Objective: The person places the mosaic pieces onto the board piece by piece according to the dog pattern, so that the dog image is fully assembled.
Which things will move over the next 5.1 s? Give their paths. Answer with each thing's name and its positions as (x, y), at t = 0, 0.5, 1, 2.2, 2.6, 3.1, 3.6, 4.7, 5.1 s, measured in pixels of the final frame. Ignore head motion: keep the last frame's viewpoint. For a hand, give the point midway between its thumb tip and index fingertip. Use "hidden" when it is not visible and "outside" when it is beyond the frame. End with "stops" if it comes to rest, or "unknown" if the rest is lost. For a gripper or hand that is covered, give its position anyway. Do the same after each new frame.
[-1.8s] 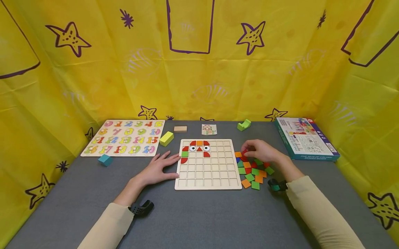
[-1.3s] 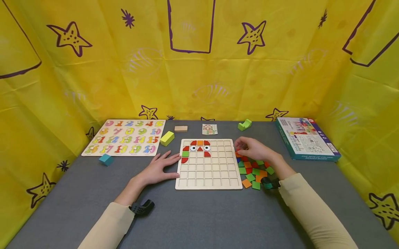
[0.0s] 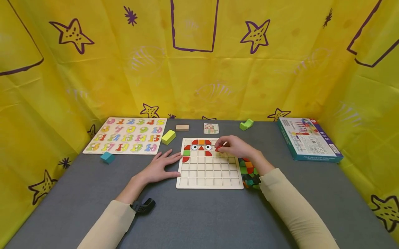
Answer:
red quarter-circle tile: (217, 149) (207, 149) (200, 148) (194, 153) (194, 152) (204, 150) (210, 151) (208, 160) (208, 159)
right hand: (215, 151) (205, 149) (197, 150) (190, 153) (192, 152) (202, 152) (206, 150) (209, 159) (207, 161)

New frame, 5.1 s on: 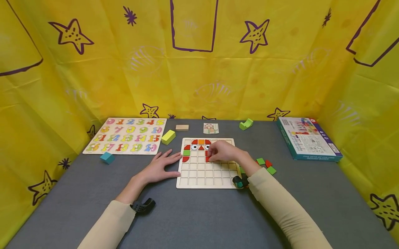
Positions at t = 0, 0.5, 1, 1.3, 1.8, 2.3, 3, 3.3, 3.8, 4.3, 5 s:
red quarter-circle tile: (246, 158) (246, 158) (246, 158) (246, 158) (246, 158) (245, 157) (238, 153) (230, 152) (220, 151) (216, 147) (201, 148)
right hand: (207, 161) (209, 158) (228, 153) (236, 154) (243, 158) (244, 160) (235, 153) (228, 153) (217, 153) (212, 150) (199, 149)

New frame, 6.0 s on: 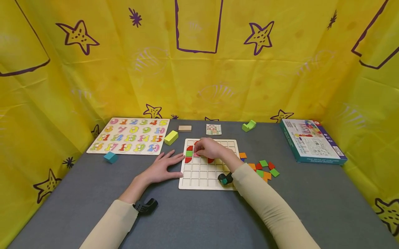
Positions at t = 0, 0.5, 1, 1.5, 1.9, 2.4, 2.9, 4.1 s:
right hand: (193, 155) (196, 155) (205, 156) (206, 156) (215, 154) (233, 156) (249, 161) (255, 164)

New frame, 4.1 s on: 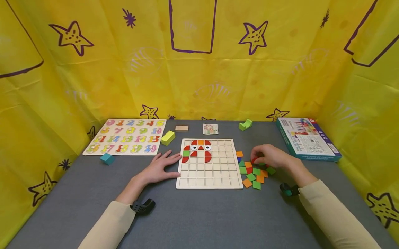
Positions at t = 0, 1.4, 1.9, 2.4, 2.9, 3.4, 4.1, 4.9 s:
red quarter-circle tile: (254, 160) (208, 154) (198, 157) (193, 159) stops
right hand: (252, 163) (204, 156) (192, 157) (189, 159) (189, 160) (189, 161) (195, 158) (218, 153)

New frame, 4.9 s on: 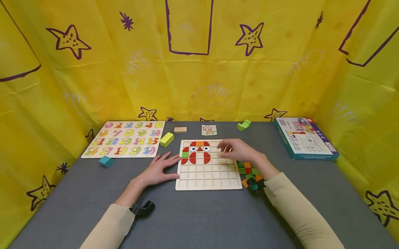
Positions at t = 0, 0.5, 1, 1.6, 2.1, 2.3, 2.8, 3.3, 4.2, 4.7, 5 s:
orange square tile: (238, 155) (238, 155) (238, 155) (237, 152) (223, 150) (216, 151) (201, 157) (199, 160) stops
right hand: (217, 154) (233, 155) (236, 155) (235, 152) (220, 150) (213, 150) (197, 156) (195, 159) (209, 157) (237, 157) (244, 164)

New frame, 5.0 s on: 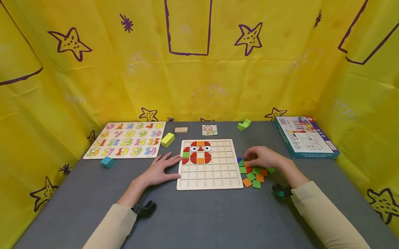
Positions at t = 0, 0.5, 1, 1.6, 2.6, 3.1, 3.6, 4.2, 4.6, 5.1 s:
green square tile: (243, 170) (243, 170) (242, 170) (242, 170) (209, 162) (201, 165) stops
right hand: (244, 163) (245, 166) (241, 170) (240, 170) (206, 162) (198, 164) (196, 167) (200, 165) (217, 164) (237, 165)

